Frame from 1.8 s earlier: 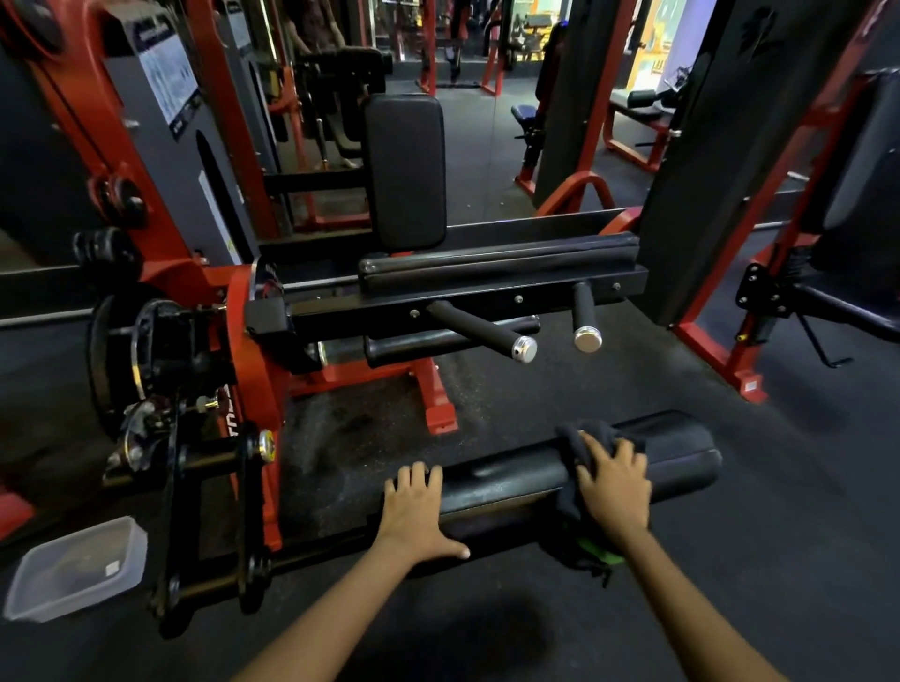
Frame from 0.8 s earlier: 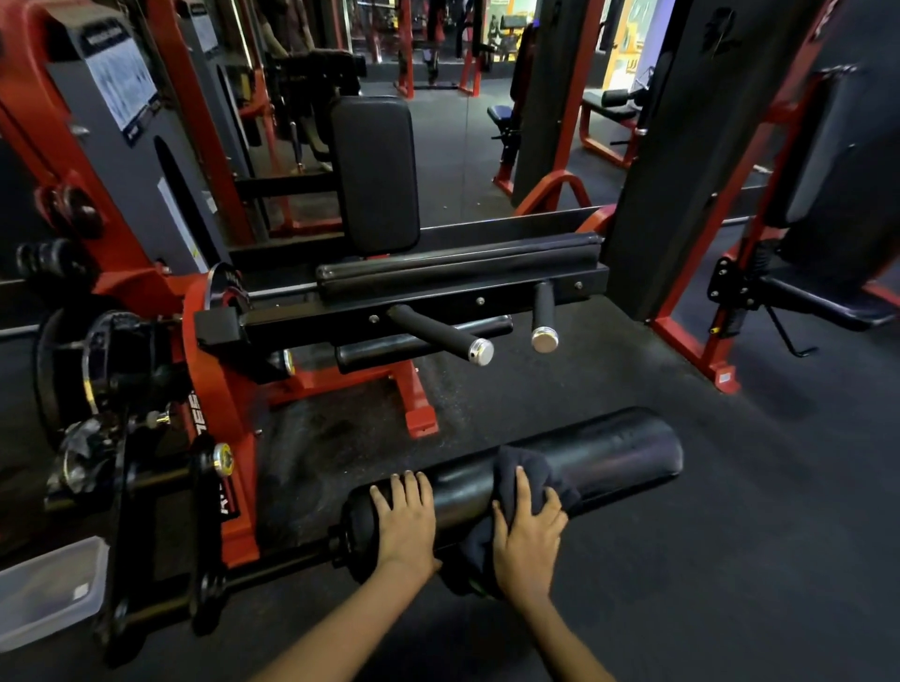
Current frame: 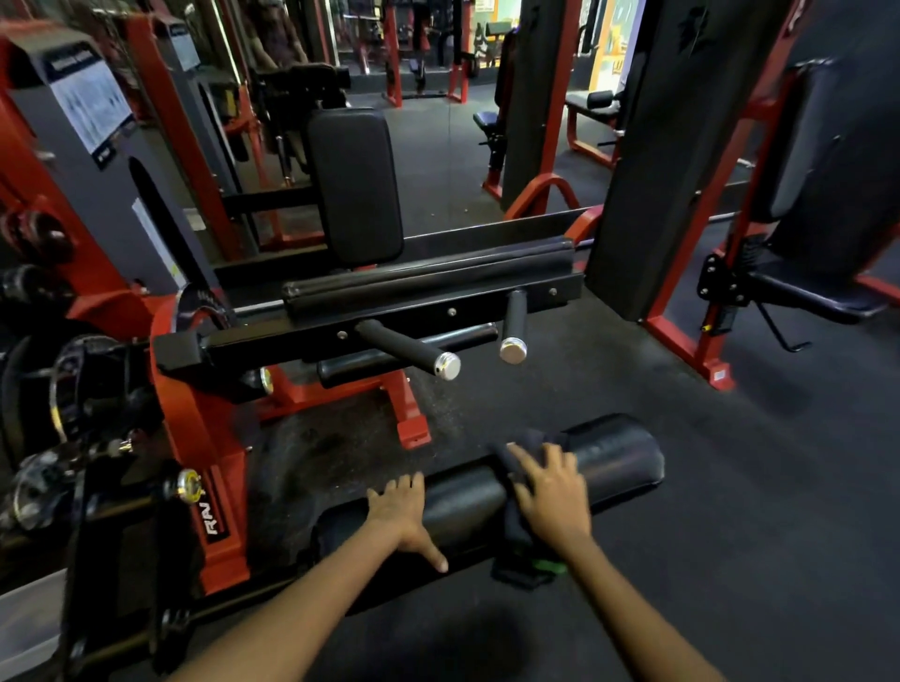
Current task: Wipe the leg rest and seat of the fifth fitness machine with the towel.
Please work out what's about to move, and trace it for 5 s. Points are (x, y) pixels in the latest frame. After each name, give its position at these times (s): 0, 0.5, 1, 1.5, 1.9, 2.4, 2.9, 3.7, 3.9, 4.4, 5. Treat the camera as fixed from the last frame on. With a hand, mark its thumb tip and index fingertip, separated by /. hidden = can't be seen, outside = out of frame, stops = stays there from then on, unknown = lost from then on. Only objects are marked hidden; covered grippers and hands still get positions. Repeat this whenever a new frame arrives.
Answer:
dark gray and green towel: (529, 509) (497, 521) (569, 493) (599, 475) (549, 500) (518, 508) (563, 490) (539, 508) (612, 476) (577, 502) (576, 494)
left hand: (446, 565)/(416, 465) (451, 555)/(420, 467) (469, 532)/(438, 467) (473, 555)/(437, 463) (502, 520)/(460, 446) (485, 511)/(466, 452) (502, 541)/(474, 460) (500, 535)/(469, 451) (505, 546)/(473, 457) (520, 526)/(471, 448) (522, 537)/(478, 454)
right hand: (515, 490)/(514, 452) (459, 537)/(471, 488) (555, 443)/(564, 417) (575, 426)/(589, 413) (524, 466)/(522, 433) (492, 478)/(493, 447) (537, 443)/(545, 419) (514, 481)/(515, 447) (598, 433)/(608, 409) (551, 479)/(541, 446) (555, 469)/(550, 436)

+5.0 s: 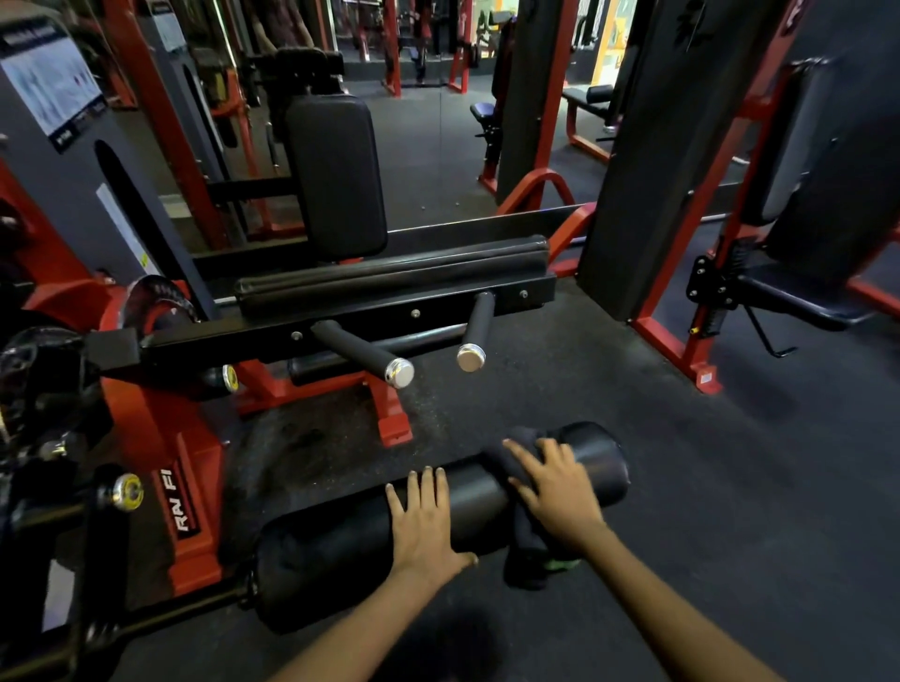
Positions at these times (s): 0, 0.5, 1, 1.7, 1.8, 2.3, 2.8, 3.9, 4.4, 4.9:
dark gray and green towel: (534, 508) (520, 515) (505, 523) (571, 494) (582, 488) (581, 487) (597, 485) (568, 501) (531, 511) (537, 503)
left hand: (476, 552)/(435, 464) (474, 538)/(435, 453) (466, 542)/(439, 457) (469, 541)/(433, 458) (472, 547)/(433, 455) (484, 548)/(440, 462) (498, 542)/(460, 451) (501, 526)/(466, 456) (502, 527)/(463, 450) (500, 516)/(467, 450)
right hand: (514, 481)/(512, 446) (499, 477)/(497, 436) (480, 478)/(476, 438) (548, 455)/(547, 421) (561, 442)/(566, 412) (559, 441)/(568, 412) (580, 443)/(586, 412) (538, 470)/(529, 436) (508, 496)/(487, 467) (505, 483)/(481, 460)

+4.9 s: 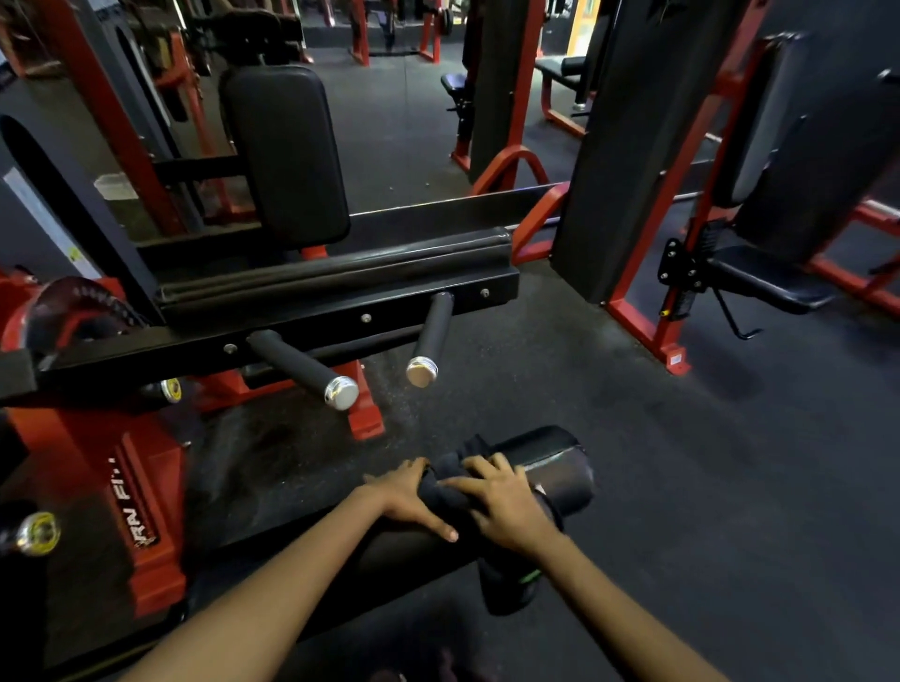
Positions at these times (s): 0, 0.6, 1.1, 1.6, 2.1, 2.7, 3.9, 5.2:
dark gray and green towel: (496, 520) (519, 515) (562, 494) (576, 489) (568, 480) (576, 480) (594, 491) (645, 281)
black cylindrical leg roller pad: (391, 543) (387, 548) (400, 545) (426, 526) stops
left hand: (457, 535)/(426, 460) (463, 559)/(428, 460) (512, 529)/(455, 450) (517, 533)/(456, 459) (538, 453)/(507, 431) (538, 434)/(512, 437) (545, 434)/(532, 432) (623, 258)/(613, 266)
right hand: (463, 500)/(438, 475) (496, 490)/(482, 451) (543, 496)/(522, 453) (556, 483)/(536, 441) (553, 433)/(552, 407) (558, 425)/(553, 402) (582, 465)/(573, 434) (666, 250)/(662, 253)

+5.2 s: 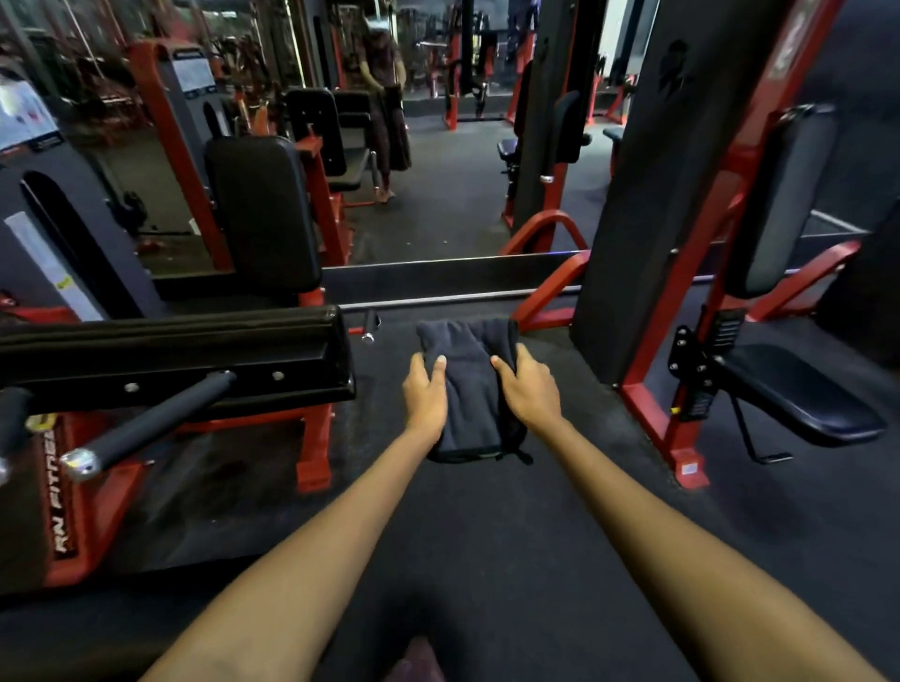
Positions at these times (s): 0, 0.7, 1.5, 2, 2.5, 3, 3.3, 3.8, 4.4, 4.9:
dark gray and green towel: (471, 389) (452, 265) (334, 258) (280, 264) (265, 291) (319, 299) (311, 306) (256, 327) (258, 318) (198, 329)
left hand: (438, 359)/(437, 365) (424, 245)/(418, 256) (311, 250)/(306, 267) (264, 257)/(261, 275) (266, 281)/(270, 299) (330, 288)/(346, 298) (315, 300)/(324, 307) (290, 296)/(275, 328) (293, 281)/(262, 328) (233, 302)/(194, 328)
right hand: (496, 356)/(506, 357) (465, 238)/(468, 242) (329, 232)/(318, 232) (267, 243)/(251, 244) (237, 275)/(214, 288) (283, 288)/(256, 289) (294, 291)/(271, 309) (237, 312)/(196, 322) (257, 312)/(205, 311) (183, 320)/(140, 322)

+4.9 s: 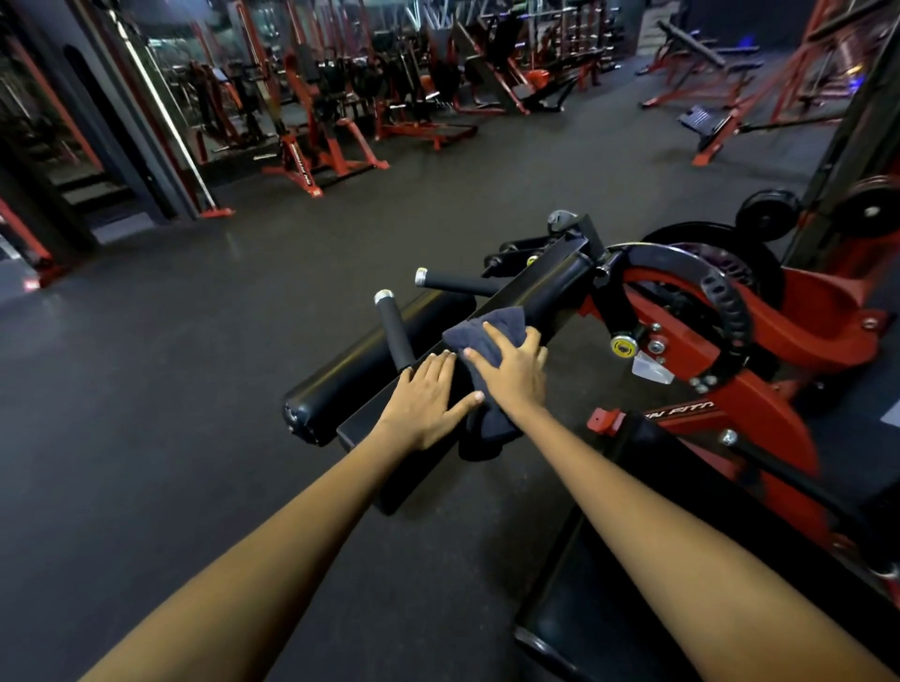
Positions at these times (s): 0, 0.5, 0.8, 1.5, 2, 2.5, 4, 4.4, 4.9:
dark gray and green towel: (488, 373) (525, 340) (545, 323) (572, 300) (529, 342) (477, 397) (389, 522) (405, 502) (452, 447)
left hand: (478, 392)/(451, 352) (518, 369)/(494, 318) (533, 361)/(527, 313) (543, 346)/(532, 303) (486, 402)/(491, 338) (452, 444)/(425, 387) (445, 450)/(433, 391) (447, 450)/(433, 392) (495, 418)/(481, 375)
right hand: (471, 348)/(489, 324) (506, 308)/(520, 288) (529, 293)/(544, 273) (559, 264)/(574, 250) (513, 312)/(527, 291) (454, 377)/(476, 351) (413, 477)/(440, 464) (431, 458)/(451, 450) (475, 411)/(491, 402)

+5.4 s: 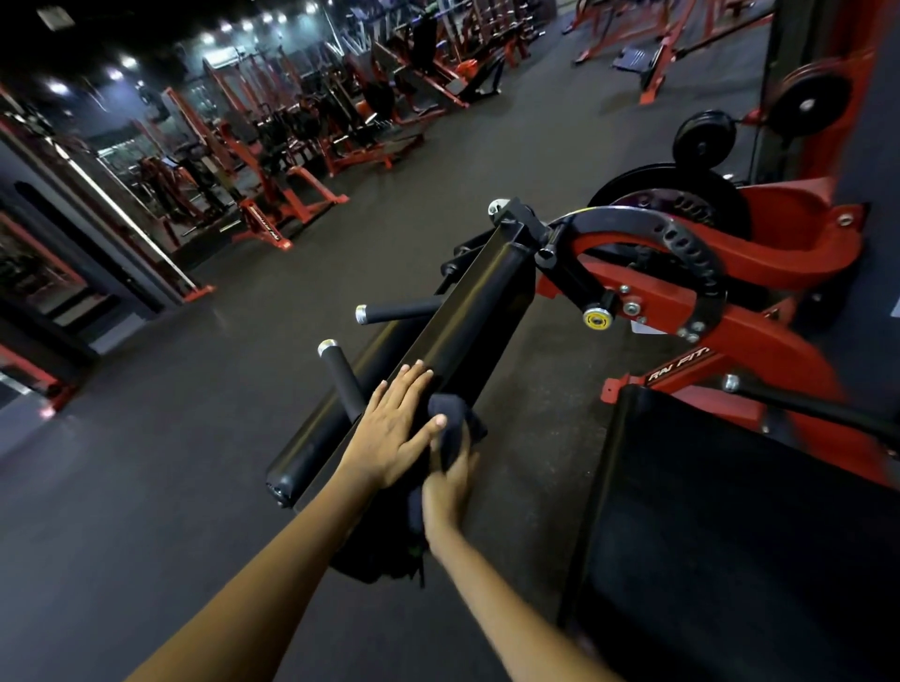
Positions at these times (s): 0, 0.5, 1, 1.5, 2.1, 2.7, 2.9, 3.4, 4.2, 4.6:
dark gray and green towel: (439, 471) (450, 451) (476, 378) (481, 372) (512, 333) (509, 330) (527, 296) (519, 307) (545, 460) (618, 612)
left hand: (443, 415)/(431, 369) (447, 417)/(432, 369) (458, 412)/(437, 368) (489, 373)/(466, 325) (507, 331)/(481, 293) (510, 330)/(483, 291) (510, 331)/(484, 293) (508, 331)/(484, 293) (531, 418)/(542, 421) (579, 614)/(606, 610)
right hand: (431, 439)/(458, 427) (433, 422)/(458, 408) (458, 360)/(489, 332) (465, 362)/(489, 336) (506, 311)/(525, 308) (498, 314)/(518, 305) (520, 271)/(539, 271) (507, 289)/(524, 281) (520, 377)/(525, 399) (635, 573)/(644, 552)

